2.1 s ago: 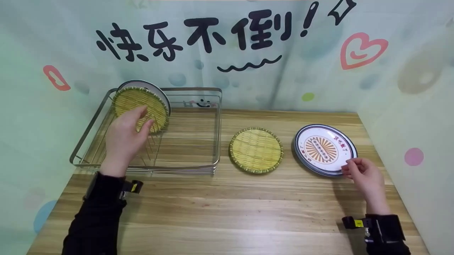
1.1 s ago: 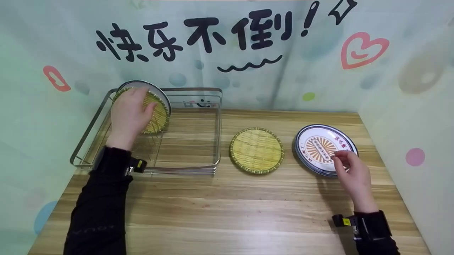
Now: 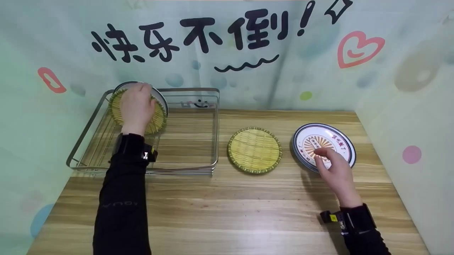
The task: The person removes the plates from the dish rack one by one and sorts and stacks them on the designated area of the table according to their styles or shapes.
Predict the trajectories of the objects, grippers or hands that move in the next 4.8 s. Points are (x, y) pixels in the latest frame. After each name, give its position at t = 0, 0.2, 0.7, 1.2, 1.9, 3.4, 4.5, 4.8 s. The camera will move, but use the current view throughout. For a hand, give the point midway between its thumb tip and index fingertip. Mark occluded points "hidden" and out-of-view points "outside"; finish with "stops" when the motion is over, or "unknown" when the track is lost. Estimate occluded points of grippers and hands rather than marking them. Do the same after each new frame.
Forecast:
yellow-green bamboo-pattern plate: (138, 111) (138, 112) (138, 111) (136, 114) (135, 116) (148, 103) (171, 99) (180, 99)
left hand: (151, 89) (152, 90) (151, 94) (143, 96) (138, 98) (136, 85) (145, 79) (150, 81)
right hand: (314, 150) (311, 150) (305, 151) (305, 151) (306, 151) (299, 148) (285, 144) (281, 144)

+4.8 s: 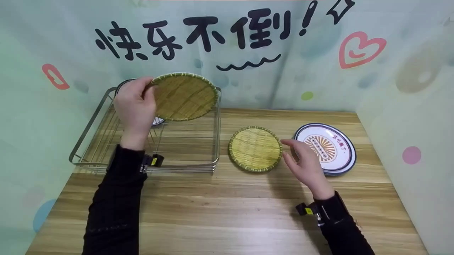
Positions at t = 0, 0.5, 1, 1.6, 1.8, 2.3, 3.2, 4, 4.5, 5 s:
yellow-green bamboo-pattern plate: (183, 96) (191, 101) (202, 107) (220, 117) (224, 119) (235, 125) (250, 124) (256, 128) (257, 132) (257, 137)
left hand: (154, 78) (159, 83) (173, 90) (190, 98) (193, 99) (204, 106) (212, 112) (203, 123) (202, 126) (201, 127)
right hand: (282, 142) (275, 142) (265, 141) (257, 136) (255, 135) (261, 135) (275, 133) (280, 135) (279, 137) (278, 142)

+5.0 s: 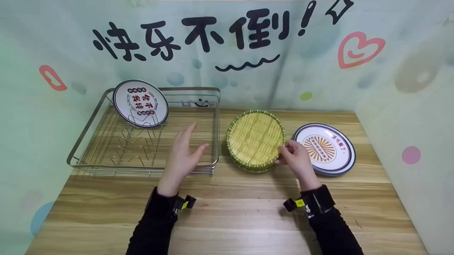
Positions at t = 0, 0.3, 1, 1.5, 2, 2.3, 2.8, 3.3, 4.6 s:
yellow-green bamboo-pattern plate: (256, 138) (256, 141) (256, 145) stops
left hand: (200, 128) (198, 129) (190, 128) (182, 126) (177, 125) (173, 123) (171, 123) (171, 123) (171, 114)
right hand: (278, 143) (277, 144) (276, 146) (276, 146) (278, 146) (280, 145) (285, 141) (285, 137) (291, 145)

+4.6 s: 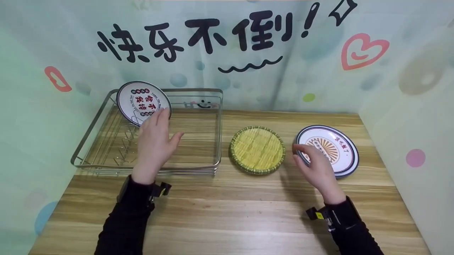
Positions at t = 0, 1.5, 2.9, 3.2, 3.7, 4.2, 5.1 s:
left hand: (174, 115) (157, 89) (160, 85) (159, 84) (157, 87) (148, 89) (140, 94)
right hand: (294, 147) (303, 150) (288, 155) (285, 155) (285, 155) (284, 153) (280, 150)

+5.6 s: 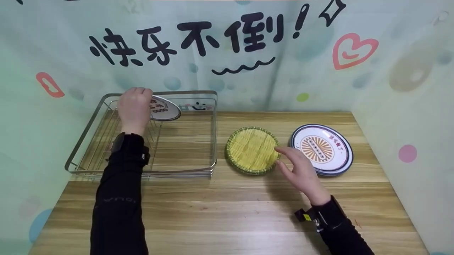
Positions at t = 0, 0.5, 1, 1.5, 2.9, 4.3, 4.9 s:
white plate with large red Chinese characters: (150, 107) (162, 101) (175, 97) (180, 98) (206, 107) (238, 131) (242, 134)
left hand: (144, 88) (151, 85) (154, 83) (155, 81) (177, 92) (208, 113) (212, 116)
right hand: (275, 151) (273, 149) (273, 149) (272, 150) (267, 146) (263, 138) (267, 141)

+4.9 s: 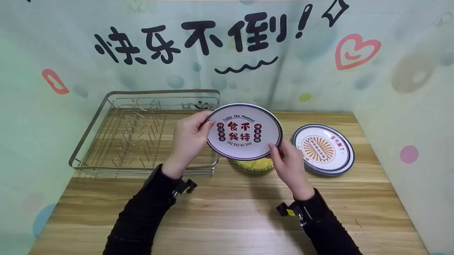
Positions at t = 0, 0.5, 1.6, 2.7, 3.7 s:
white plate with large red Chinese characters: (244, 132) (249, 130) (276, 130) (308, 133) (322, 145)
left hand: (215, 114) (218, 115) (211, 136) (185, 143) (171, 144)
right hand: (269, 139) (274, 138) (296, 139) (325, 145) (338, 154)

